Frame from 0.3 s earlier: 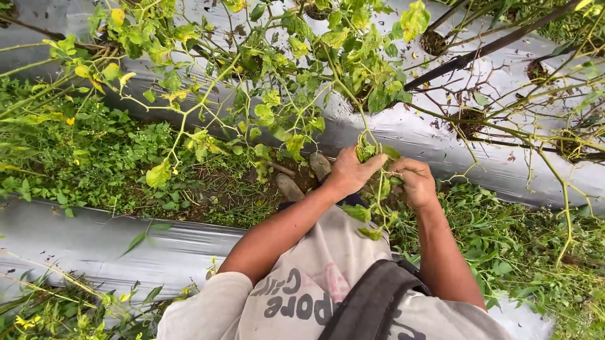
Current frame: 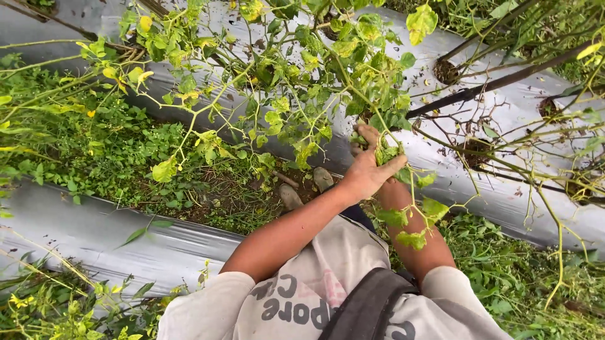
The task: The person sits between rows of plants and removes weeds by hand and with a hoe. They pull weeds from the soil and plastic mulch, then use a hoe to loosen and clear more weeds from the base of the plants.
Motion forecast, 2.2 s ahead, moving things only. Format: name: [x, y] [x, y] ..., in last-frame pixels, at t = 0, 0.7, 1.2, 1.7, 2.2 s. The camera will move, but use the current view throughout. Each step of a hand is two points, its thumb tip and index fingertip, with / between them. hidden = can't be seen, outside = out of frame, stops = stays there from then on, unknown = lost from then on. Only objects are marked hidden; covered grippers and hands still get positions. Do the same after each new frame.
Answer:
leafy green chili plant branch: [407, 168] [420, 119] [424, 135] stops
left hand: [405, 155]/[388, 173] [402, 136]/[395, 140] [349, 164]/[348, 166] [316, 179]/[317, 182] [351, 200]/[347, 203]
right hand: [370, 134]/[365, 133] [339, 80]/[337, 86] [347, 88]/[345, 95] [356, 133]/[347, 134] [410, 226]/[399, 226]

